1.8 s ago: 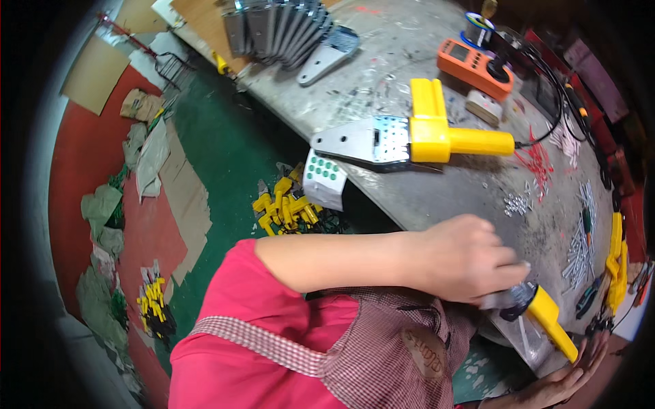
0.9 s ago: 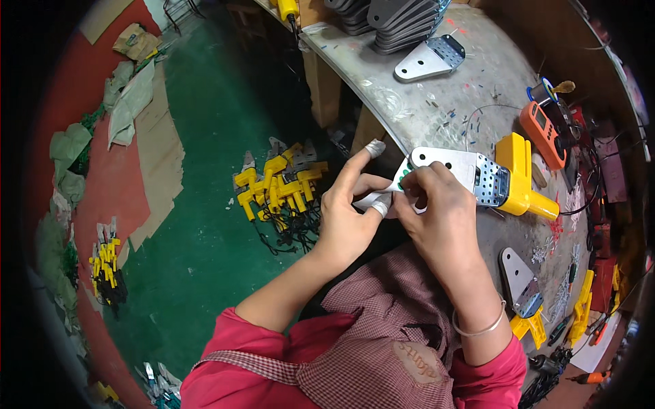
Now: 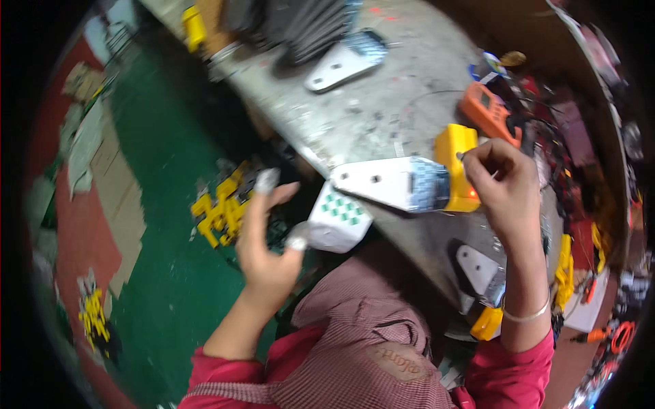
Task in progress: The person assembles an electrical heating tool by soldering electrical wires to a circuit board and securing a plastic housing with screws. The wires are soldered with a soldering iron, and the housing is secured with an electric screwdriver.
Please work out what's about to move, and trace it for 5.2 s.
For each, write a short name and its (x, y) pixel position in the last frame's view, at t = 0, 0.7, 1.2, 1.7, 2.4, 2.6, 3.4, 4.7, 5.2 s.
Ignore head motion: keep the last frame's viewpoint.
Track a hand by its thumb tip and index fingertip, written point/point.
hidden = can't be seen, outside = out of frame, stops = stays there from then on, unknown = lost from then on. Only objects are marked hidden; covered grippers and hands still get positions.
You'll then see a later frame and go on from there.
assembled yellow heating tool with cord: (440, 185) (444, 186) (222, 211) hidden hidden hidden hidden hidden hidden
heating tool with open yellow housing: (493, 304) (493, 304) (493, 304) (493, 304) (473, 278) (477, 264) (498, 279) (510, 289) (510, 289)
black power cord: hidden hidden hidden hidden (534, 351) (551, 357) (579, 369) (561, 311) (561, 310)
left hand: (304, 227)/(271, 178) (521, 217)/(534, 190) (200, 190)/(204, 180) (293, 258)/(298, 245) (447, 282)/(484, 243) (452, 276)/(481, 229) (476, 286)/(505, 272) (516, 247)/(525, 232) (514, 165)/(522, 163)
right hand: (469, 164)/(471, 165) (571, 112)/(567, 100) (574, 184)/(570, 156) (553, 312)/(556, 300) (537, 358)/(537, 362) (550, 358)/(547, 361) (576, 369)/(583, 369) (524, 320)/(523, 318) (524, 306)/(521, 307)

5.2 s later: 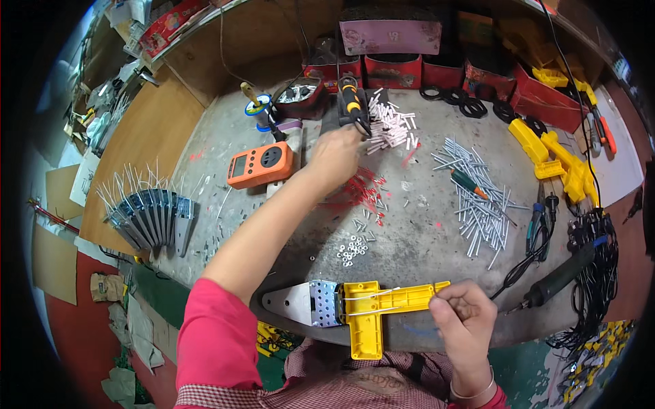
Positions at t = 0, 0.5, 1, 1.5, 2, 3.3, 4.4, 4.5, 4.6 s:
black power cord: (536, 251) (525, 261) (522, 267) (519, 264) (520, 265) (524, 251) (529, 263) (528, 261) (523, 267)
small white insulating sleeve: hidden (376, 254) (393, 265) (394, 270) (384, 297) hidden (456, 284) stops
small white insulating sleeve: hidden hidden hidden hidden hidden hidden (389, 245) (385, 250) (383, 257)
left hand: (349, 151)/(360, 138) (391, 267)/(380, 229) (387, 271)/(378, 242) (385, 272)/(377, 243) (378, 298)/(376, 264) (383, 239)/(396, 192) (402, 253)/(400, 208) (400, 261)/(395, 214) (399, 276)/(393, 223)
right hand: (434, 300)/(438, 300) (417, 291)/(423, 291) (409, 296)/(422, 303) (412, 296)/(425, 303) (411, 309)/(408, 298) (406, 301)/(433, 244) (425, 286)/(436, 299) (422, 287)/(434, 299) (421, 290)/(431, 302)

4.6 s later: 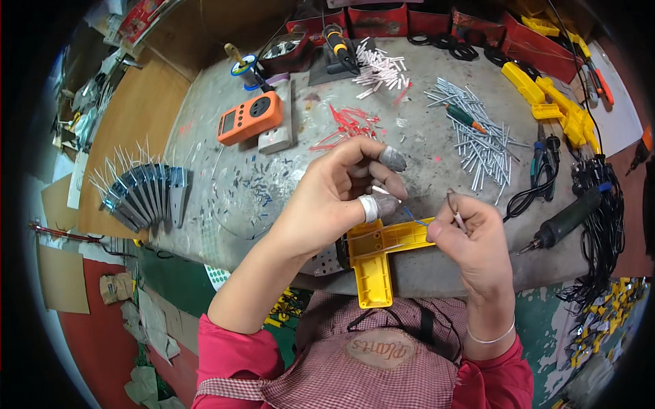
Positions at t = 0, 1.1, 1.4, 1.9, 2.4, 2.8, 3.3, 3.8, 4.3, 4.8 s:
black power cord: (532, 194) (527, 195) (524, 199) (529, 197) (536, 194) (539, 197) (527, 212) (499, 229) (486, 226) (497, 215)
small white insulating sleeve: (458, 220) (439, 230) hidden hidden hidden hidden hidden hidden hidden hidden
small white insulating sleeve: (381, 190) (387, 218) (418, 249) hidden hidden hidden hidden hidden hidden hidden
red indicator LED with leads: hidden hidden hidden hidden hidden (417, 99) (413, 225) (419, 259) (394, 259) (338, 234)
left hand: (400, 209)/(389, 154) (400, 233)/(384, 178) (404, 266)/(415, 236) (360, 281)/(381, 261) (382, 115)/(392, 101) (404, 117)/(420, 90) (398, 233)/(381, 184) (381, 264)/(384, 222) (362, 267)/(351, 217) (330, 246)/(326, 196)
right hand: (426, 225)/(438, 239) (428, 243)/(431, 235) (425, 261)/(429, 240) (406, 285)/(415, 276) (395, 301)/(415, 295) (396, 295)/(414, 294) (423, 231)/(428, 217) (407, 261)/(414, 250) (405, 266)/(410, 260) (388, 261)/(386, 249)

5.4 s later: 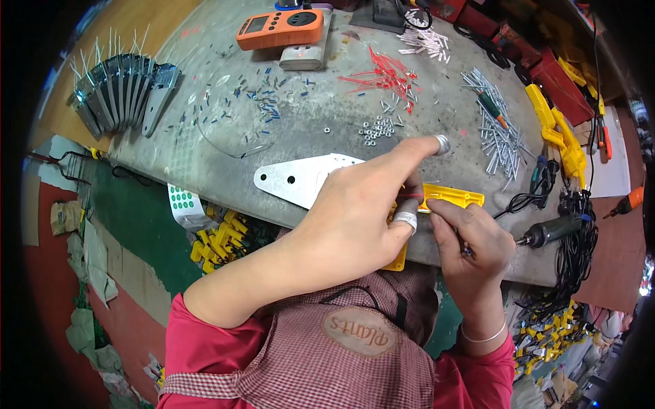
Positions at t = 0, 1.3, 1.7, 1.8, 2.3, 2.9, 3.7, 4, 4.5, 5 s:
black power cord: (530, 196) (539, 190) (533, 191) (534, 190) (527, 191) (532, 190) (542, 190) (542, 190) (542, 190) (536, 196)
red indicator LED with leads: (411, 195) (396, 188) hidden hidden hidden hidden hidden hidden hidden hidden
left hand: (398, 204)/(434, 145) (404, 199)/(407, 134) (403, 204)/(431, 136) (400, 209)/(449, 156) (397, 207)/(449, 163) (398, 222)/(438, 176) (403, 185)/(423, 126) (399, 182)/(424, 130) (407, 196)/(436, 149) (405, 204)/(425, 146)
right hand: (433, 222)/(436, 207) (426, 203)/(421, 195) (426, 211)/(429, 208) (426, 208)/(426, 206) (422, 216)/(424, 214) (421, 218)/(418, 222) (439, 199)/(449, 192) (438, 205)/(439, 188) (441, 207)/(441, 204) (426, 212)/(428, 190)

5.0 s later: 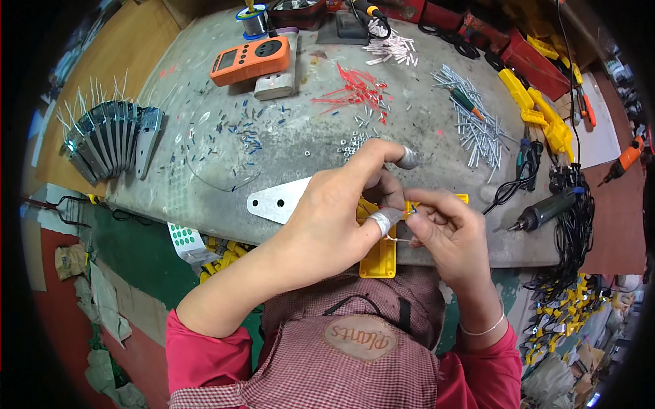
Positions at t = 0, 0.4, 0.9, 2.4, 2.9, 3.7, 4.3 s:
black power cord: (516, 184) (513, 182) (509, 181) (491, 204) stops
thin solder wire: (207, 182) (207, 182) (207, 182) (231, 160) (298, 251) (390, 217) (391, 210)
black and orange soldering iron: (369, 9) (369, 9) (369, 9) (369, 9) outside (542, 175) (540, 168)
left hand: (388, 214)/(397, 157) (389, 213)/(410, 151) (384, 219)/(423, 156) (223, 189)/(234, 155) (284, 262)/(310, 230) (365, 195)/(391, 160) (370, 195)/(396, 162)
right hand: (410, 217)/(410, 196) (413, 218)/(414, 207) (416, 219)/(423, 202) (427, 52)/(413, 10) (438, 18)/(435, 3) (579, 139)/(556, 133) (571, 136)/(555, 132)

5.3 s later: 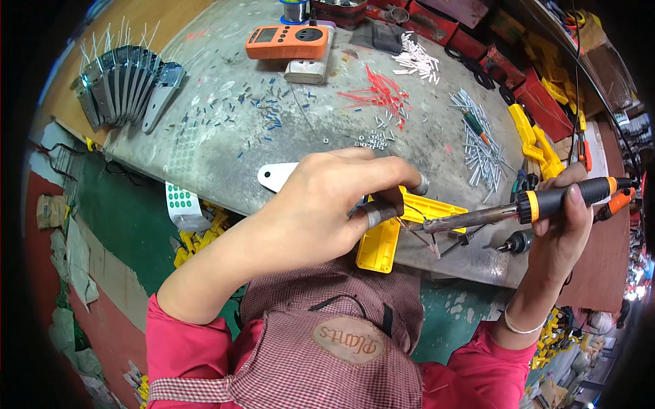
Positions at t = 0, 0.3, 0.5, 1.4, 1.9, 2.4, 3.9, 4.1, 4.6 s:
heating tool with open yellow housing: (372, 200) (372, 200) (372, 200) (383, 203) (377, 187) (377, 187) (377, 198) (380, 203) (381, 195)
black power cord: (481, 227) (481, 227) (481, 227) (481, 227) (510, 193) (510, 202) (498, 197) stops
small white insulating sleeve: hidden hidden hidden hidden (413, 216) (398, 222) (394, 237) stops
small white insulating sleeve: hidden hidden hidden hidden (420, 215) (432, 219) (390, 221) (389, 230) (401, 216)
thin solder wire: (409, 209) (404, 208) (296, 128) (227, 173) stops
black and orange soldering iron: (537, 204) (536, 205) (539, 206) (424, 28) (423, 29) (422, 30) hidden hidden hidden
small green and orange screwdriver: (476, 127) (476, 127) (476, 127) (476, 127) (476, 127) (476, 127) (506, 102) (531, 142) (481, 156)
left hand: (380, 209)/(410, 181) (367, 203)/(404, 177) (286, 141)/(307, 110) (394, 228)/(410, 209) (368, 210)/(395, 197) (388, 198)/(400, 169) (379, 208)/(388, 199) (371, 218)/(385, 203) (380, 207)/(399, 184)
right hand: (574, 181)/(557, 177) (575, 181)/(556, 179) (577, 187)/(557, 181) (437, 68)/(437, 41) (413, 243)/(419, 234) (410, 224)/(418, 229) (495, 117)/(501, 105) (542, 166)/(510, 173) (510, 141)/(469, 219)

